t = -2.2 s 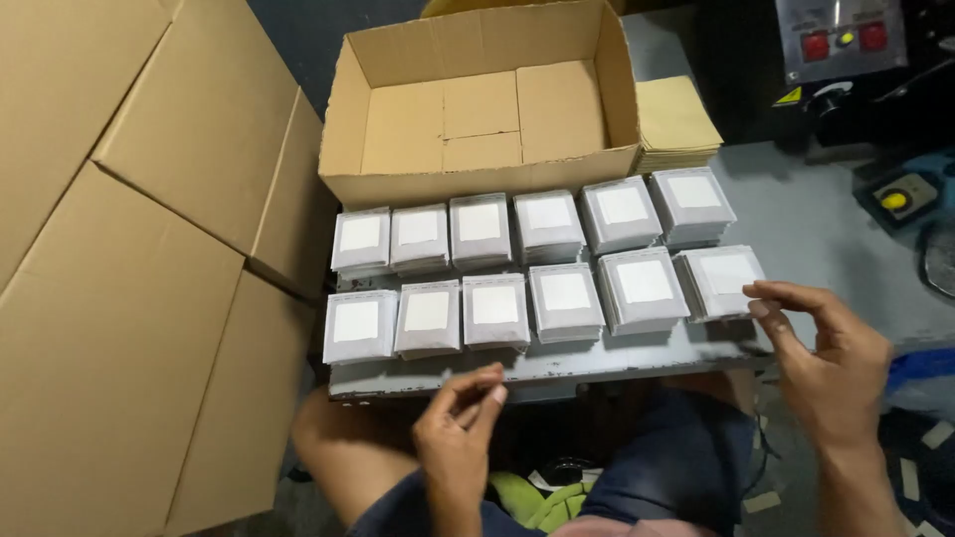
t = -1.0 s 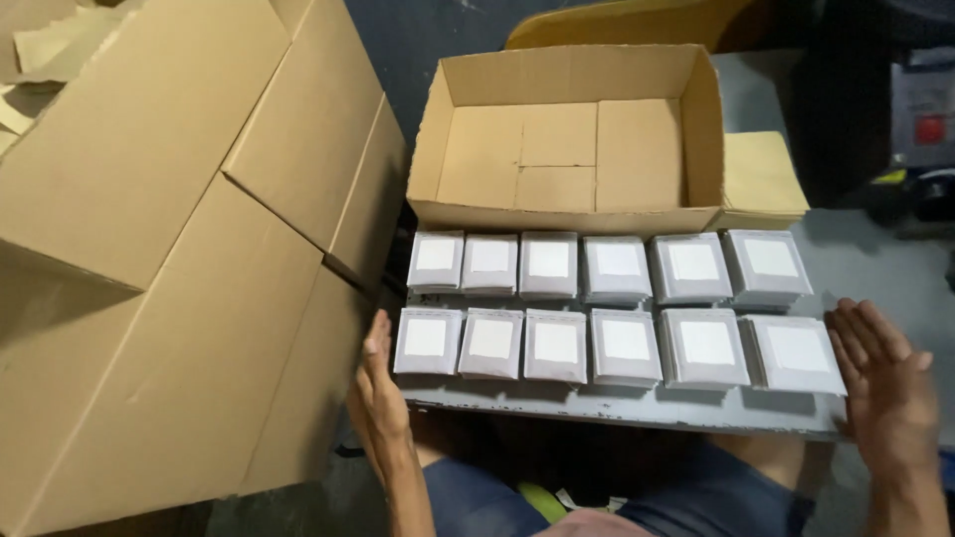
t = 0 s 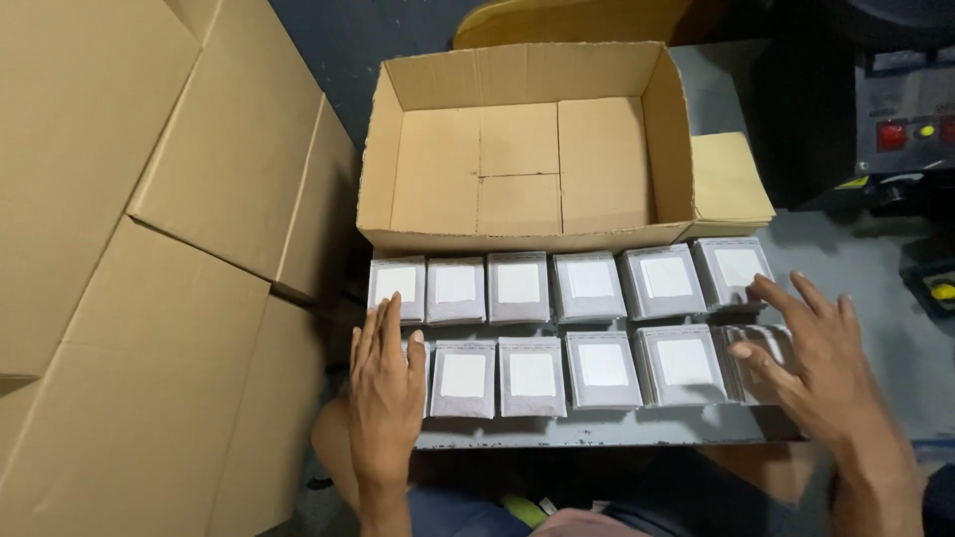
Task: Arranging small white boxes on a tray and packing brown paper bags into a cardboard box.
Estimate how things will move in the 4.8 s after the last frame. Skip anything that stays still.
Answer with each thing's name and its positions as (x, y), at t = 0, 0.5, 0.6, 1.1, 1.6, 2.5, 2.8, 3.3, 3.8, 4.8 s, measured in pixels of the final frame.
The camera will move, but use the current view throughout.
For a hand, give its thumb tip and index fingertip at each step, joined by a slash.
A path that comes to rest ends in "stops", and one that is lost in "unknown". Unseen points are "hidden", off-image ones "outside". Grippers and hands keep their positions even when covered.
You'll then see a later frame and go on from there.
left hand: (415, 339)/(396, 296) (446, 339)/(429, 298) (448, 339)/(434, 299) (455, 339)/(441, 299) (461, 336)/(444, 296) (469, 338)/(445, 296) (459, 375)/(441, 336) (473, 424)/(458, 389) (475, 448)/(466, 411) (544, 417)/(539, 378)
right hand: (735, 343)/(755, 288) (660, 378)/(666, 307) (664, 376)/(668, 309) (667, 379)/(670, 310) (663, 378)/(670, 306) (676, 375)/(685, 303) (721, 381)/(725, 330) (700, 329)/(686, 289) (706, 326)/(671, 295) (731, 233)/(724, 215)

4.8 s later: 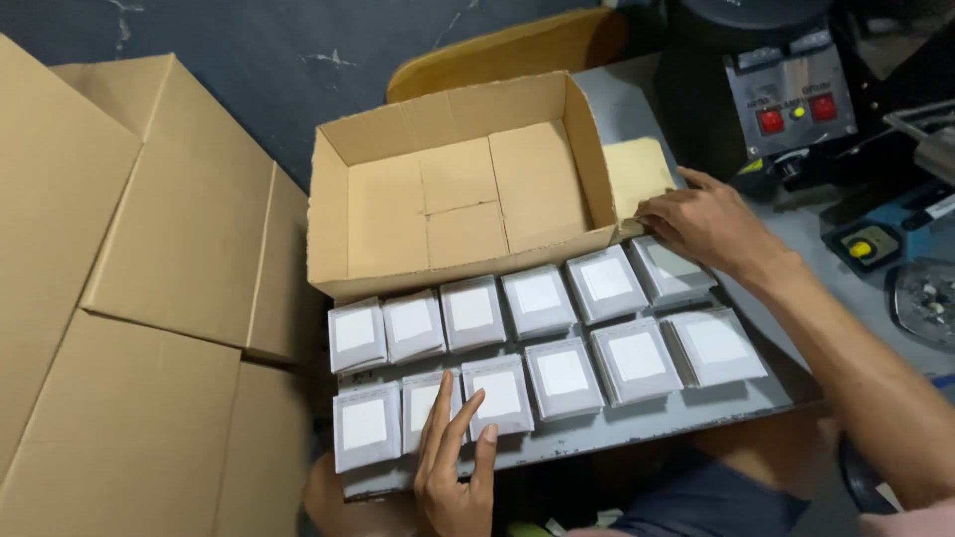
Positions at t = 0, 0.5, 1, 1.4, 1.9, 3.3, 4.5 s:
brown paper bag: (639, 176) (674, 254) (614, 425) (581, 419) (559, 426) (540, 386) (565, 396)
left hand: (490, 430)/(481, 393) (563, 433)/(518, 376) (542, 443)/(561, 443) (551, 432)/(508, 382) (512, 409)/(477, 390) (484, 411)/(492, 421) (501, 419)/(499, 410)
right hand: (648, 228)/(639, 212) (744, 258)/(740, 244) (665, 419)/(671, 427) (663, 395)/(651, 358) (598, 426)/(608, 424) (602, 386)/(617, 360) (617, 394)/(618, 392)

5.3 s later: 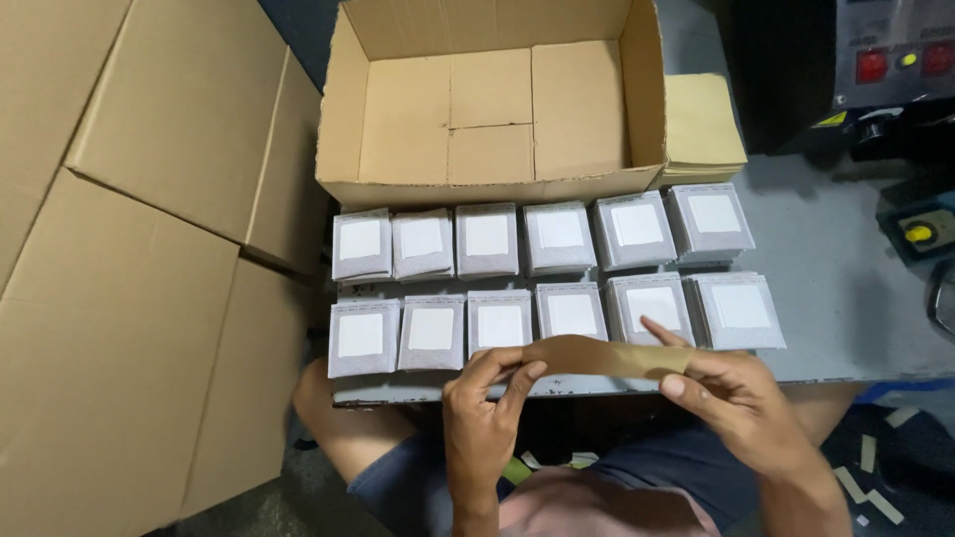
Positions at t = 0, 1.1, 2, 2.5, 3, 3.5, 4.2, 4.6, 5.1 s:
brown paper bag: (604, 358) (611, 372) (558, 325) (531, 302) (543, 298) (550, 298) (558, 301) (561, 304) (572, 305)
white sachet: (740, 307) (740, 307) (740, 307) (747, 306) (750, 305) (775, 307) (670, 342) (666, 340) (652, 343)
left hand: (541, 365)/(538, 359) (535, 364)/(538, 369) (577, 341)/(496, 264) (543, 305)/(474, 253) (555, 297)/(484, 251) (552, 291)/(498, 249) (566, 298)/(504, 256) (581, 307)/(494, 256) (598, 312)/(501, 258)
right hand: (664, 384)/(634, 347) (666, 383)/(680, 411) (597, 429)/(590, 354) (757, 323)/(799, 304) (751, 334)/(797, 321) (792, 333)/(834, 312) (678, 356)/(694, 343) (671, 356)/(689, 339) (657, 345)/(677, 330)

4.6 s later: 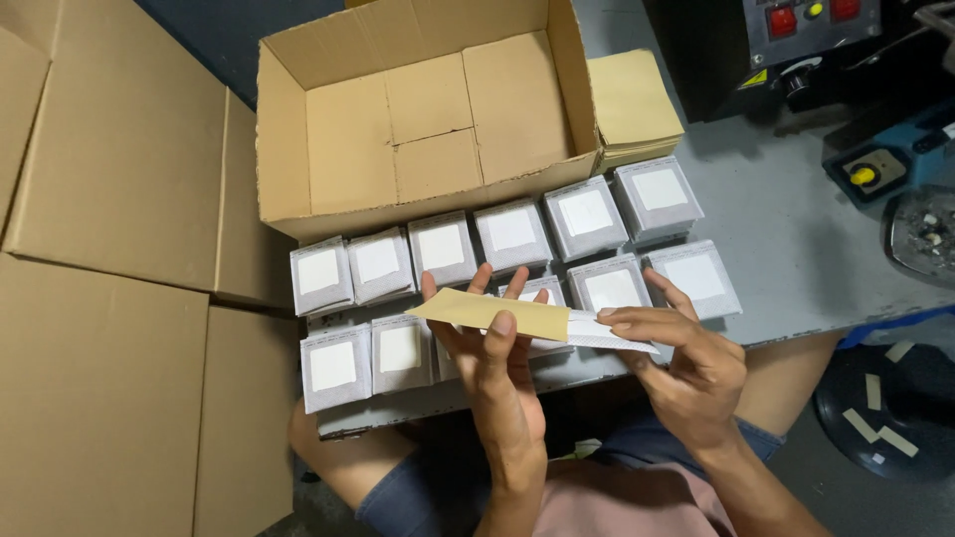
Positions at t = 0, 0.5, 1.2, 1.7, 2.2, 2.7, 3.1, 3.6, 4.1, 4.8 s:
brown paper bag: (492, 315) (501, 314) (511, 311) (575, 269) (642, 286) (634, 317) (575, 229) outside outside outside
left hand: (503, 317)/(426, 275) (520, 320)/(432, 276) (523, 311)/(450, 276) (534, 314)/(534, 328) (578, 331)/(599, 341) (564, 336)/(544, 281) (543, 216)/(539, 203) outside outside outside
right hand: (609, 347)/(620, 329) (595, 338)/(606, 322) (566, 351)/(584, 298) (646, 286)/(722, 224) (651, 259)/(630, 239) (627, 297)/(609, 275) (616, 223)/(611, 212) outside outside outside

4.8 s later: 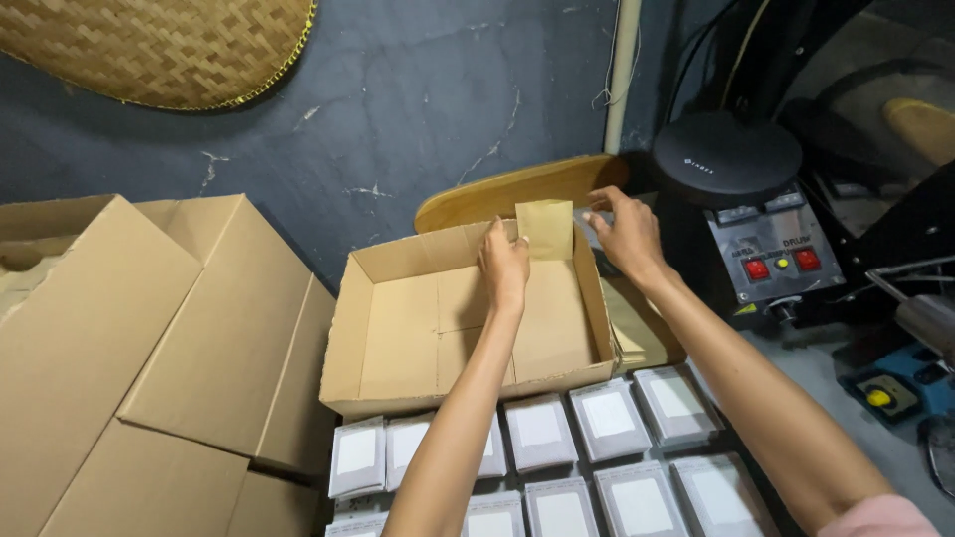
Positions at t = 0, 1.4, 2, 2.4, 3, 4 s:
brown paper bag: (545, 230) (540, 254) stops
brown paper bag: (636, 316) (694, 325) (597, 495) (595, 513) outside (549, 518)
left hand: (520, 239)/(499, 218) (537, 465)/(527, 426) (565, 519)/(563, 507) (509, 525)/(517, 475) (527, 532)/(506, 495) outside/(504, 529)
right hand: (588, 219)/(589, 201) (746, 345)/(746, 339) (646, 506)/(642, 478) (650, 526)/(641, 534) outside (622, 534)/(626, 509)

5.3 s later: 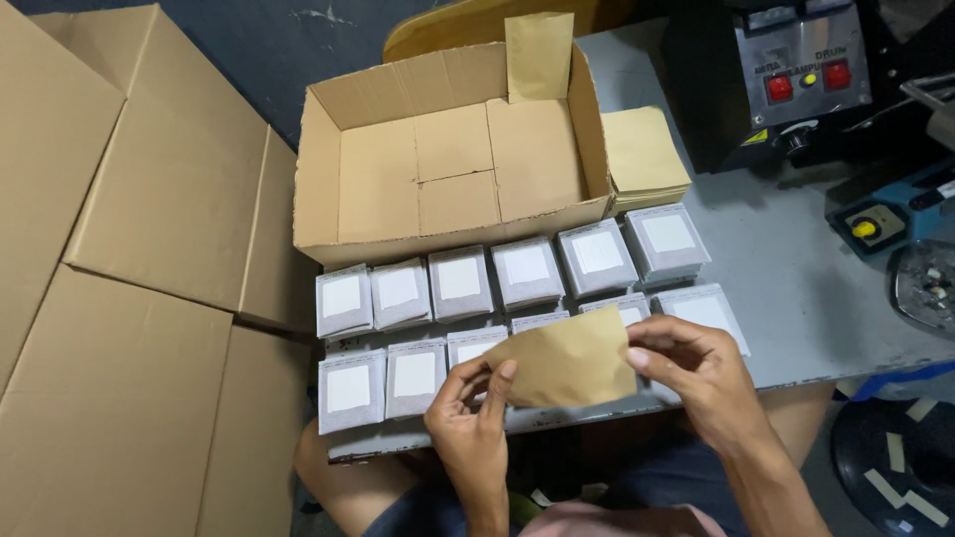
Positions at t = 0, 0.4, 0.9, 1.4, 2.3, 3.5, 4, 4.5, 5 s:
brown paper bag: (561, 361) (584, 352) (583, 376) (608, 361) (531, 374) (515, 342) (515, 340) (529, 335) (530, 335)
white sachet: (701, 315) (701, 315) (701, 315) (701, 315) (701, 315) (701, 320) (708, 319) (736, 314) (647, 352)
left hand: (509, 365)/(500, 361) (527, 377)/(522, 365) (509, 371)/(520, 369) (543, 389)/(517, 336) (532, 383)/(484, 311) (536, 354)/(462, 309) (534, 352)/(463, 308) (545, 343)/(477, 300) (540, 340)/(481, 306)
right hand: (628, 355)/(623, 340) (623, 352)/(627, 348) (646, 364)/(616, 344) (675, 355)/(644, 332) (571, 448)/(566, 430) (704, 348)/(742, 309) (716, 346)/(755, 305) (749, 341)/(770, 291) (649, 363)/(667, 353)

